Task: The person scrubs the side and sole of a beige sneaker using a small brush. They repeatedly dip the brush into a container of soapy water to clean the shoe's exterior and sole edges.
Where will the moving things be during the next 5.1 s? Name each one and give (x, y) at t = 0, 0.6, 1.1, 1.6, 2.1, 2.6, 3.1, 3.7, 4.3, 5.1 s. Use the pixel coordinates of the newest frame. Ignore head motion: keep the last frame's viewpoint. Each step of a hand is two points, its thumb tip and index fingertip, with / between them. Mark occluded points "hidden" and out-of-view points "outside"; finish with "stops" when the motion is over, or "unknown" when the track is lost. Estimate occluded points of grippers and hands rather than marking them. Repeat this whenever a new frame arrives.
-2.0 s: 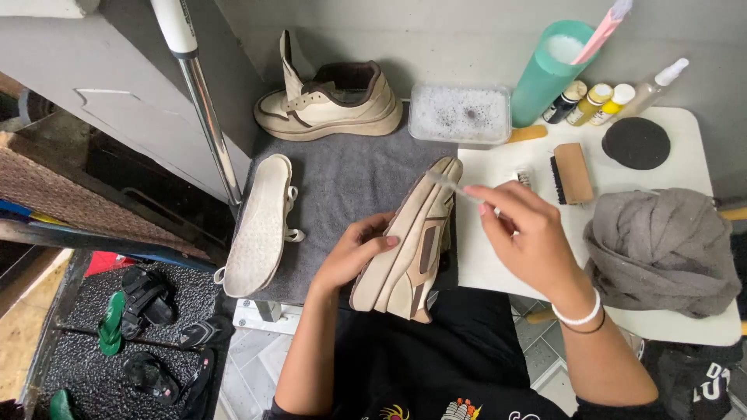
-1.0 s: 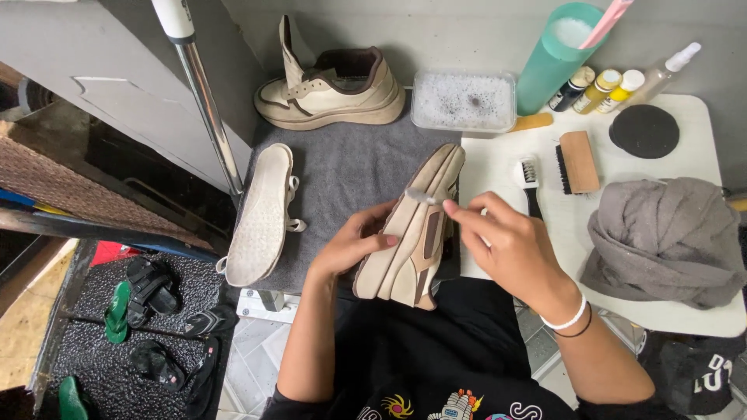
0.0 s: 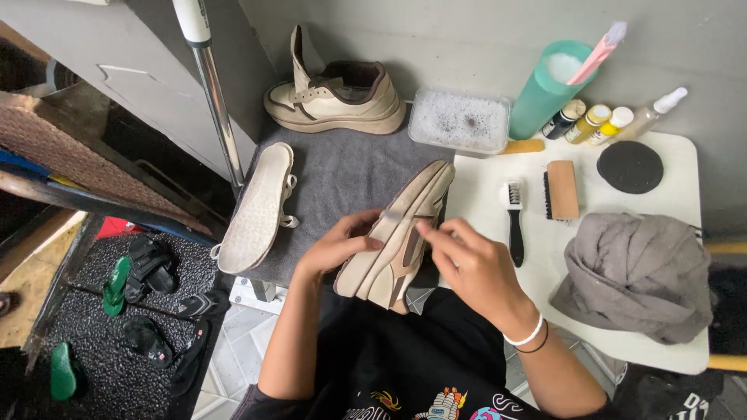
small clear and white toothbrush: (425, 228) (435, 227) (416, 242) (432, 227) (417, 231) (428, 224) (415, 239) (442, 212) (416, 238) (432, 219)
left hand: (373, 241)/(385, 213) (388, 247)/(396, 212) (386, 242)/(397, 208) (384, 241)/(395, 209) (383, 239)/(393, 207) (380, 237)/(361, 197) (380, 238)/(360, 214) (376, 246)/(359, 215) stops
right hand: (435, 240)/(424, 238) (450, 240)/(436, 237) (429, 251)/(415, 248) (441, 238)/(427, 235) (426, 240)/(416, 243) (437, 236)/(422, 236) (426, 246)/(415, 249) (452, 226)/(441, 220) (434, 248)/(416, 242) (445, 231)/(429, 227)

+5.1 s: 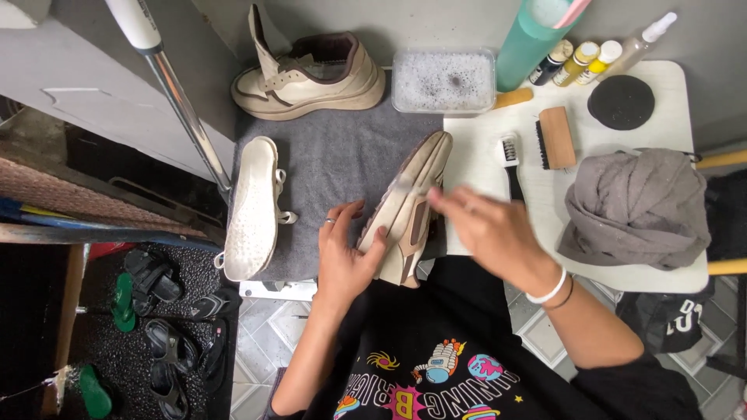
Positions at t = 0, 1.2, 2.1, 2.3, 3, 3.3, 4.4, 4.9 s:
small clear and white toothbrush: (437, 196) (425, 214) (446, 179) (442, 184) (426, 203) (442, 184) (458, 191) (473, 157)
left hand: (385, 232)/(363, 204) (384, 234)/(363, 204) (383, 231)/(357, 214) (383, 232)/(357, 215) (384, 234)/(357, 216) stops
right hand: (451, 206)/(434, 204) (444, 222)/(424, 219) (462, 191)/(446, 188) (459, 194)/(442, 193) (448, 205)/(431, 204) (455, 192)/(437, 192) (460, 193)/(452, 188) (478, 163)/(500, 152)

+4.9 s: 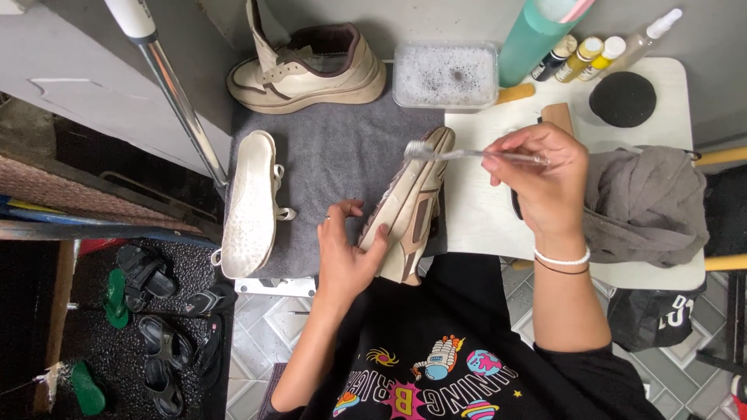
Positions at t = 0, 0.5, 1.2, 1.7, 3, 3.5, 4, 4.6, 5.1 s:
small clear and white toothbrush: (476, 154) (468, 144) (454, 140) (440, 157) (428, 162) (431, 162) (447, 141) (433, 157) (468, 130)
right hand: (482, 160)/(504, 149) (477, 132)/(476, 136) (455, 127)/(456, 129) (439, 146)/(443, 147) (422, 154)/(427, 153) (429, 151)/(431, 153) (445, 131)/(449, 135) (432, 147)/(436, 149) (469, 115)/(473, 120)

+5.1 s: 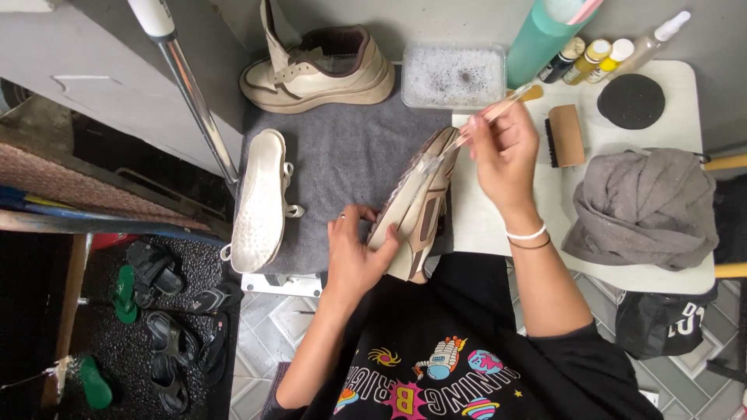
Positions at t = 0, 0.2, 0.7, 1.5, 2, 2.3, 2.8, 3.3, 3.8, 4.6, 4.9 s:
small clear and white toothbrush: (474, 129) (477, 128) (439, 158) (448, 149) (490, 127) (465, 153) (450, 173) (456, 175) (459, 174) (447, 183) (462, 175)
right hand: (475, 115)/(479, 119) (472, 121)/(474, 129) (435, 149)/(440, 149) (443, 145)/(448, 146) (497, 109)/(503, 120) (467, 139)/(477, 146) (449, 162)/(460, 167) (455, 163)/(464, 169) (460, 163)/(467, 170) (447, 175)/(457, 177) (465, 164)/(471, 169)

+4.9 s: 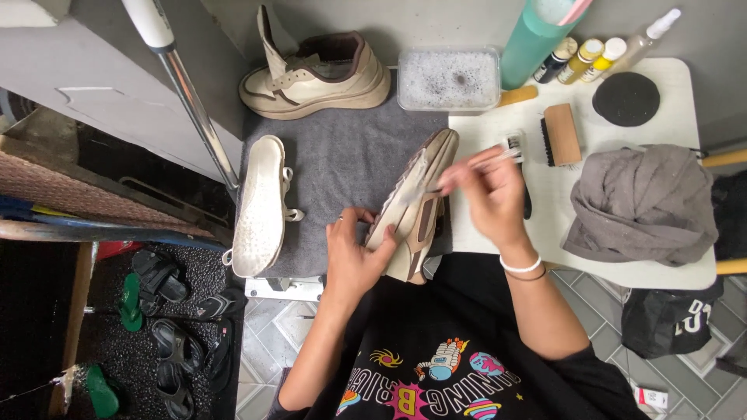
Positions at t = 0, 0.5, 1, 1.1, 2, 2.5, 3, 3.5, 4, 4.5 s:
small clear and white toothbrush: (459, 176) (447, 179) (457, 164) (480, 146) (460, 190) (466, 165) (464, 163) (459, 169) (492, 128) (491, 84)
right hand: (462, 165)/(468, 170) (454, 167)/(462, 171) (461, 152)/(469, 159) (489, 135)/(493, 142) (461, 190)/(461, 189) (471, 169)/(458, 163) (470, 172)/(459, 170) (461, 176)/(450, 177) (498, 141)/(490, 123) (507, 89)/(510, 112)

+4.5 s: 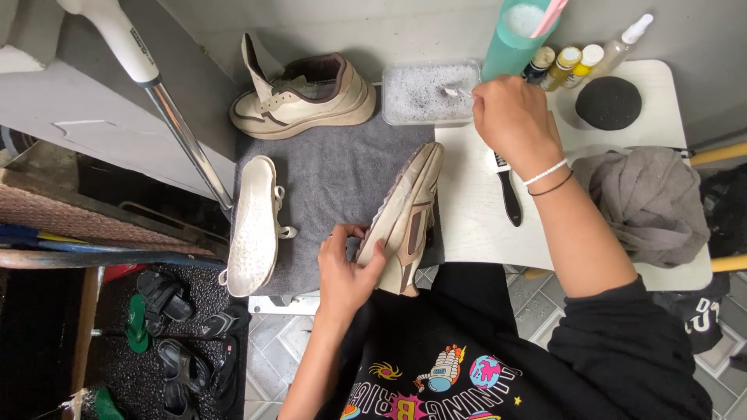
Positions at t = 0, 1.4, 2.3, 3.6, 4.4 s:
small clear and white toothbrush: (472, 94) (450, 169) (451, 168) (455, 153) (458, 150)
right hand: (487, 99)/(491, 121) (456, 180)/(453, 182) (457, 177)/(458, 182) (461, 160)/(464, 168) (461, 158)/(464, 166)

